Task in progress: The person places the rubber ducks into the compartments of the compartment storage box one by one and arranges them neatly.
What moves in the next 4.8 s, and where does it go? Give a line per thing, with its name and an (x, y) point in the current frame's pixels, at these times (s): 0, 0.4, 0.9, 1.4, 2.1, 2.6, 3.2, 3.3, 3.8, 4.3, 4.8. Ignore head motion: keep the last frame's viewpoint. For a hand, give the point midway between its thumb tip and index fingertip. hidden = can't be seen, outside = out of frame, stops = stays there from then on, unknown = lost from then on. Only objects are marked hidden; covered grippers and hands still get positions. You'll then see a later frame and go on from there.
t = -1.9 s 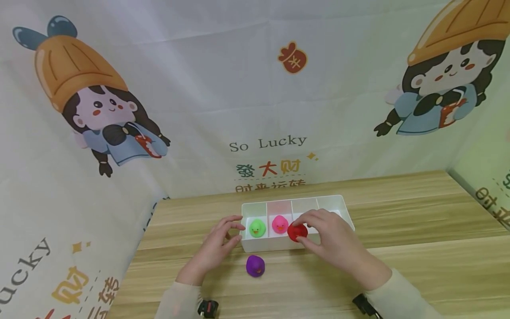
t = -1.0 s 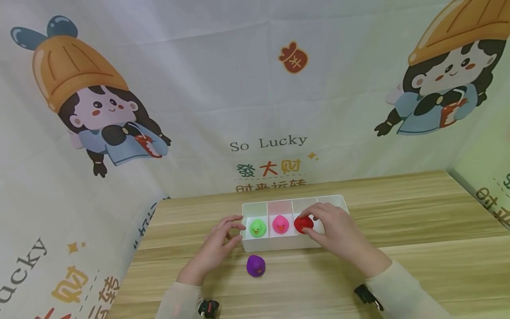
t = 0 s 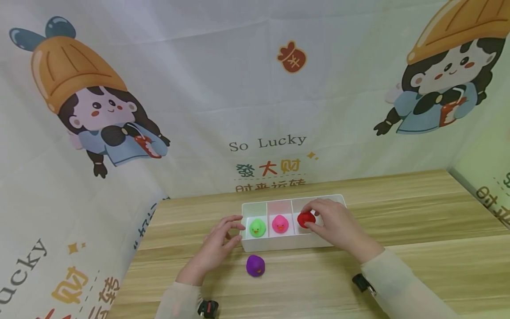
right hand: (294, 215) (293, 217) (293, 216) (293, 217) (294, 217) (294, 218) (288, 216) (288, 216) (282, 220) (276, 231) (274, 237)

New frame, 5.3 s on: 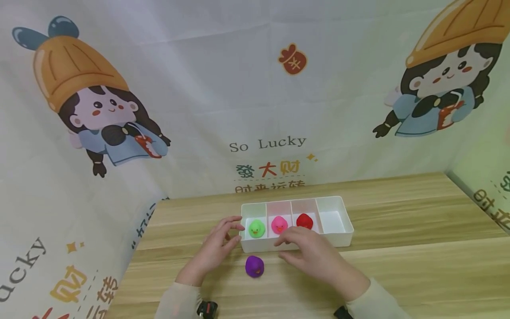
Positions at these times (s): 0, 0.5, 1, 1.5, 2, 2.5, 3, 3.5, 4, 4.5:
purple rubber duck: (254, 267) (254, 267) (254, 267) (254, 267) (255, 266) (254, 266) (255, 266) (258, 267) (265, 266) (270, 264)
right hand: (270, 244) (266, 251) (258, 256) (251, 259) (249, 260) (248, 260) (248, 259) (251, 260) (257, 260) (262, 258)

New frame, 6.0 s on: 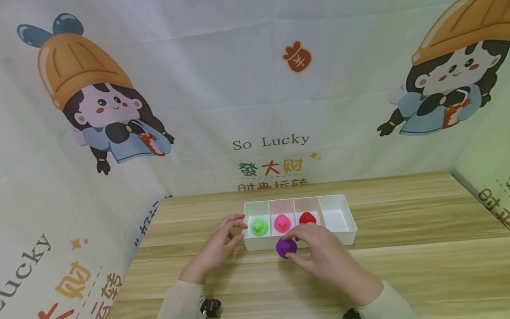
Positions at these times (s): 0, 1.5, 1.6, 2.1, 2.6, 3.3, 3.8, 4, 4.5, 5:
purple rubber duck: (286, 247) (308, 230) (308, 230) (313, 226) (319, 221) (327, 215) (334, 213) (338, 213) (338, 215) (335, 216)
right hand: (276, 242) (299, 226) (299, 225) (304, 222) (308, 220) (316, 214) (323, 211) stops

